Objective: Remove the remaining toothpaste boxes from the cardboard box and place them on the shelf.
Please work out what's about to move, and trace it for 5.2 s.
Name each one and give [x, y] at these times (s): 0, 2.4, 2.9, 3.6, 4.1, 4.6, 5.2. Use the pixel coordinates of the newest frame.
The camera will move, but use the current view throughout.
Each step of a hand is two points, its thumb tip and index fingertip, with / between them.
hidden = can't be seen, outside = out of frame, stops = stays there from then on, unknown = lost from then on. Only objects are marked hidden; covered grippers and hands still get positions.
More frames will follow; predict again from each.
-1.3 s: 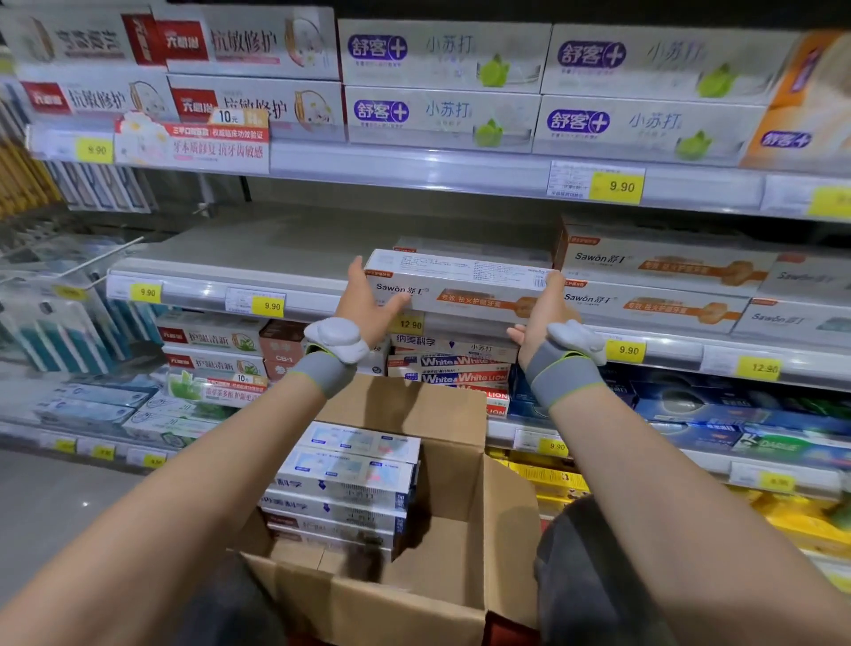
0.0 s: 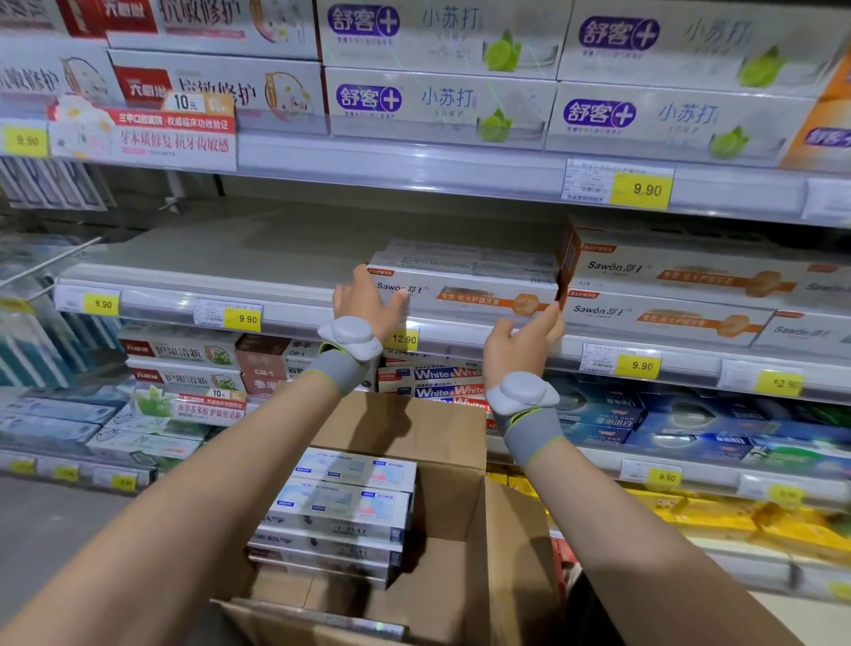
white and orange Sawon toothpaste box: [319, 619] hidden hidden [359, 620] [362, 606] [355, 594] [355, 583]
left hand: [402, 288]/[372, 283] [353, 584]/[360, 576] [357, 592]/[356, 578] [355, 607]/[360, 581] [339, 603]/[337, 590] [328, 597]/[328, 588] [346, 599]/[352, 559]

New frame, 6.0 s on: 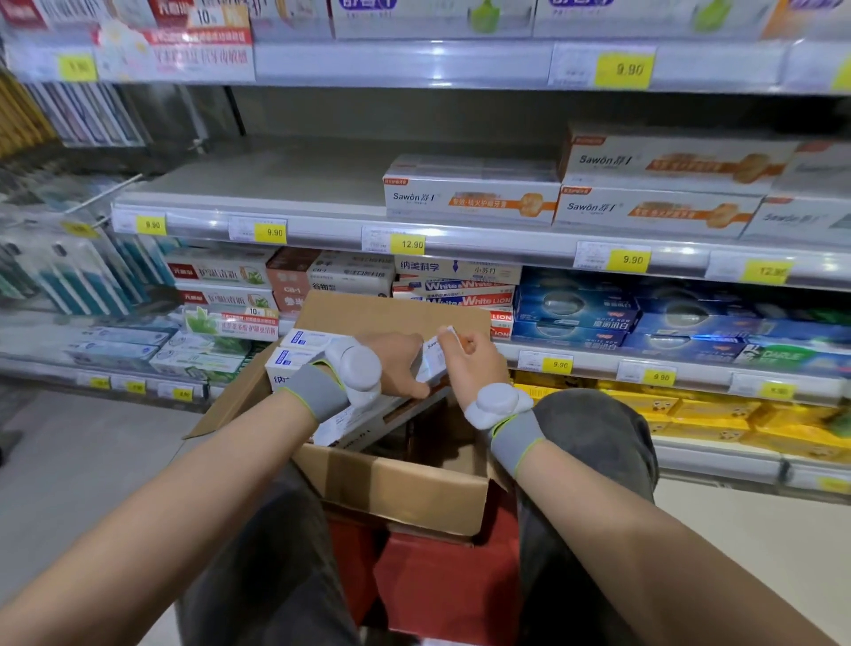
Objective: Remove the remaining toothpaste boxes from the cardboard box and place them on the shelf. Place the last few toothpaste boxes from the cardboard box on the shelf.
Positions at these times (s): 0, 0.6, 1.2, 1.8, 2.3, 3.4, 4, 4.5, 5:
white and orange Sawon toothpaste box: [388, 393] [421, 294] [461, 212] [460, 166] [465, 158] [479, 155] stops
white and blue toothpaste box: [295, 364] [295, 364] [295, 364] [295, 364] [295, 364] [295, 364] [295, 364] [337, 387] [335, 389]
left hand: [426, 385]/[408, 366] [441, 284]/[427, 255] [409, 212]/[353, 160] [391, 163]/[354, 127] [401, 150]/[365, 127] [407, 194]/[376, 160] [398, 329]/[393, 312] [383, 389]/[375, 353] [382, 392]/[373, 358]
right hand: [444, 327]/[452, 344] [507, 251]/[490, 285] [558, 191]/[542, 222] [544, 145]/[539, 165] [540, 166]/[558, 165] [511, 226]/[510, 210] [438, 346]/[440, 336] [410, 367]/[430, 382] [404, 366]/[427, 387]

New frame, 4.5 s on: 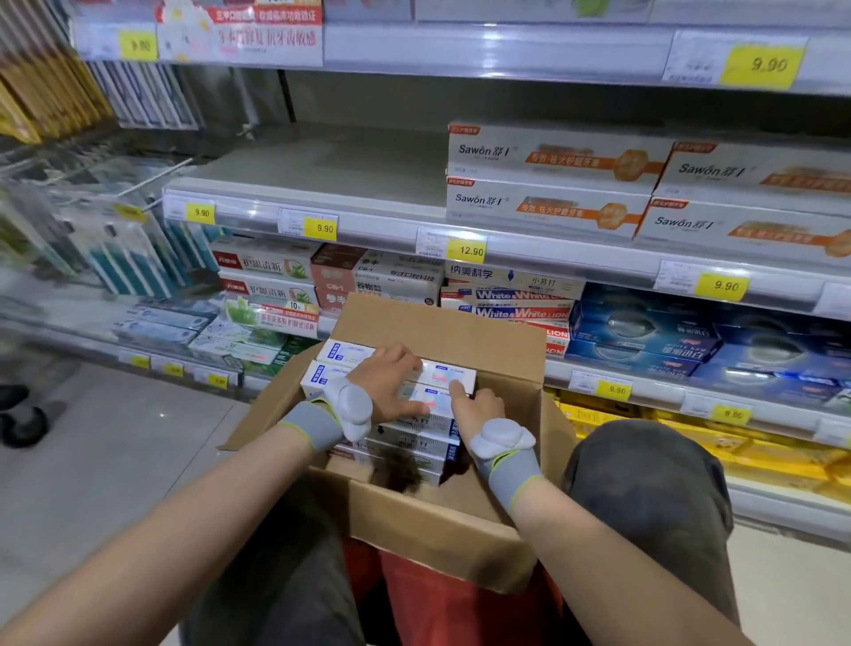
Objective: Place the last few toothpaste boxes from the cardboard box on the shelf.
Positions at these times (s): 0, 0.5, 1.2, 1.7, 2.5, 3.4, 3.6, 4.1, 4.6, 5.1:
white and blue toothpaste box: [383, 401] [380, 401] [380, 397] [377, 400] [401, 395] [433, 269] [427, 228] [380, 185] [344, 163] [368, 177]
left hand: [429, 405]/[421, 363] [427, 408]/[419, 369] [408, 414]/[412, 375] [409, 412]/[413, 371] [442, 394]/[436, 362] [420, 265]/[402, 239] [395, 215]/[375, 162] [342, 167]/[320, 137] [314, 145]/[296, 130] [332, 155]/[315, 167]
right hand: [457, 382]/[476, 398] [451, 381]/[472, 403] [453, 382]/[472, 411] [456, 379]/[467, 414] [498, 360]/[500, 381] [517, 251]/[522, 286] [510, 214]/[509, 242] [456, 179]/[467, 207] [379, 167]/[407, 174] [409, 200]/[447, 186]

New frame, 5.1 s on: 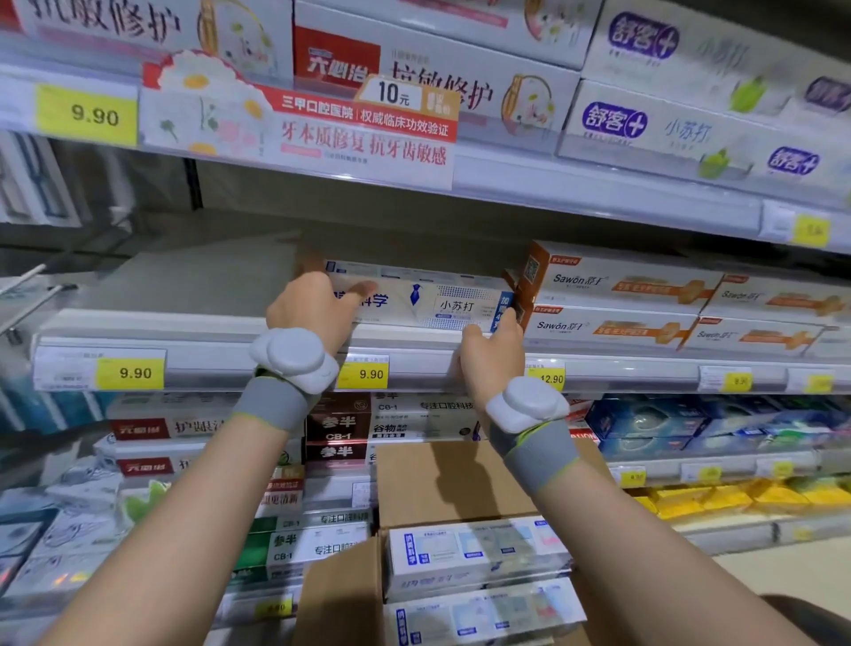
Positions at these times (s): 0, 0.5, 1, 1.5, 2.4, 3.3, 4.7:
white and blue toothpaste box: [412, 298] [415, 293] [416, 291] [417, 292] [419, 266] stops
white and blue toothpaste box: [476, 553] [476, 553] [476, 553] [476, 553] [484, 546] [506, 515] [498, 322]
left hand: [370, 275]/[327, 285] [373, 274]/[348, 254] [368, 280]/[347, 300] [421, 296]/[411, 272] [534, 565]/[509, 512] [554, 510]/[541, 472] [448, 289]/[403, 257]
right hand: [475, 326]/[502, 306] [477, 361]/[473, 333] [479, 373]/[474, 324] [509, 415]/[502, 375] [571, 517]/[564, 537] [605, 474]/[565, 488] [605, 321]/[564, 331]

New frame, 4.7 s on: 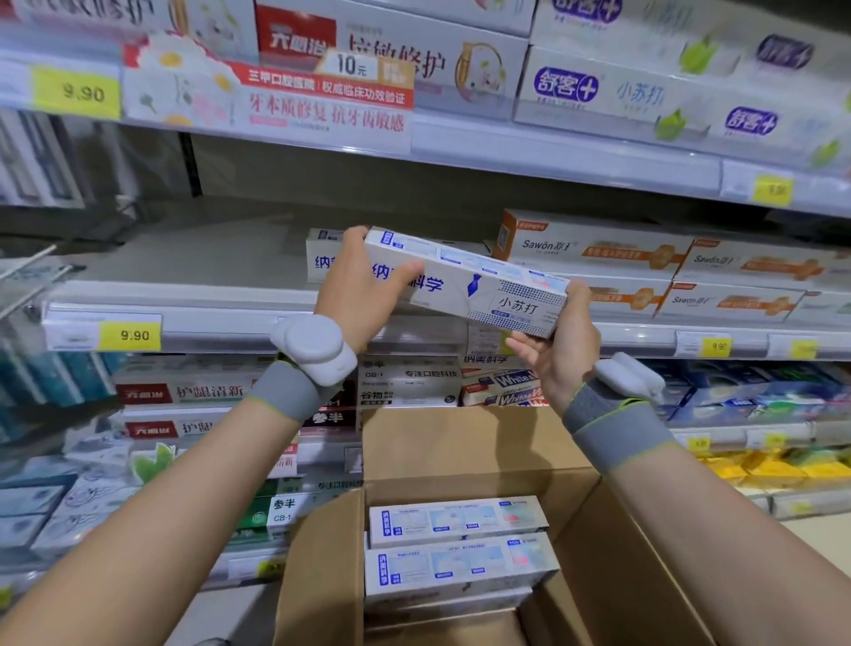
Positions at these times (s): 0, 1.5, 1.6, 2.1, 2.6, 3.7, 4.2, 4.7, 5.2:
white and blue toothpaste box: [463, 284] [397, 272] [398, 274] stops
left hand: [417, 255]/[376, 228] [332, 254]/[295, 240] [332, 256]/[295, 236] [332, 261]/[299, 246] [340, 262]/[306, 239] [485, 456]/[481, 438] [494, 529]/[487, 508] [492, 559]/[479, 519] [498, 547]/[478, 506]
right hand: [570, 283]/[535, 297] [464, 288]/[484, 264] [462, 288]/[487, 264] [451, 300]/[461, 293] [464, 319]/[484, 287] [540, 463]/[526, 458] [550, 504]/[541, 523] [528, 494]/[518, 531] [523, 493]/[516, 521]

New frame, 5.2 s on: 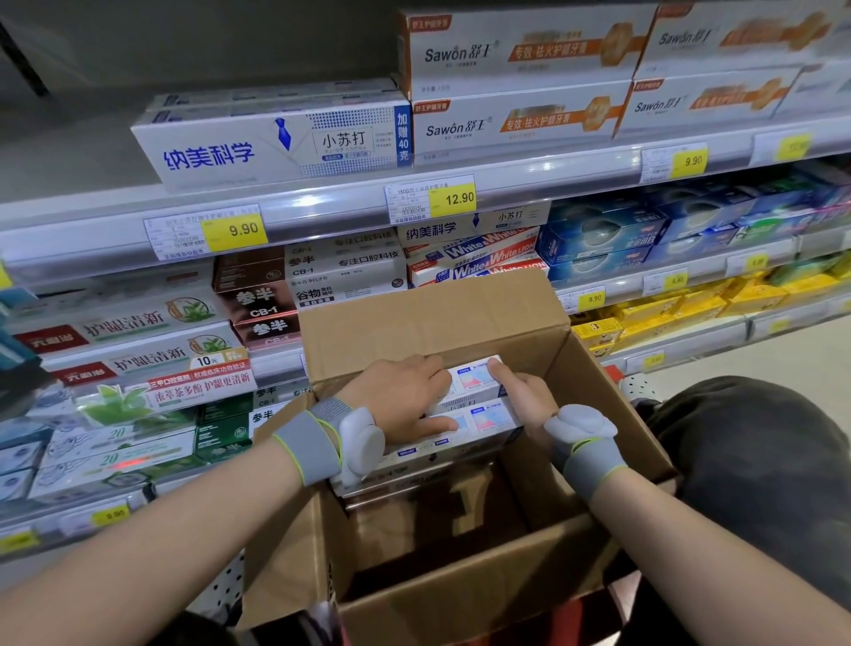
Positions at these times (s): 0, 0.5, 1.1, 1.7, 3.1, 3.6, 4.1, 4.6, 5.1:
white and blue toothpaste box: [419, 397] [431, 388] [447, 340] [437, 241] [203, 65] [214, 52] [243, 50] [257, 51] [257, 50]
left hand: [458, 416]/[438, 382] [459, 387]/[437, 364] [454, 308]/[429, 264] [383, 203]/[340, 161] [110, 72]/[21, 37] [128, 50]/[50, 16] [167, 79]/[88, 14] [153, 80]/[123, 39] [155, 81]/[127, 60]
right hand: [486, 362]/[483, 389] [512, 344]/[497, 372] [556, 297]/[531, 320] [560, 209]/[524, 233] [346, 103]/[339, 51] [338, 83]/[344, 79] [319, 83]/[350, 60] [329, 110]/[357, 67] [358, 144]/[363, 84]

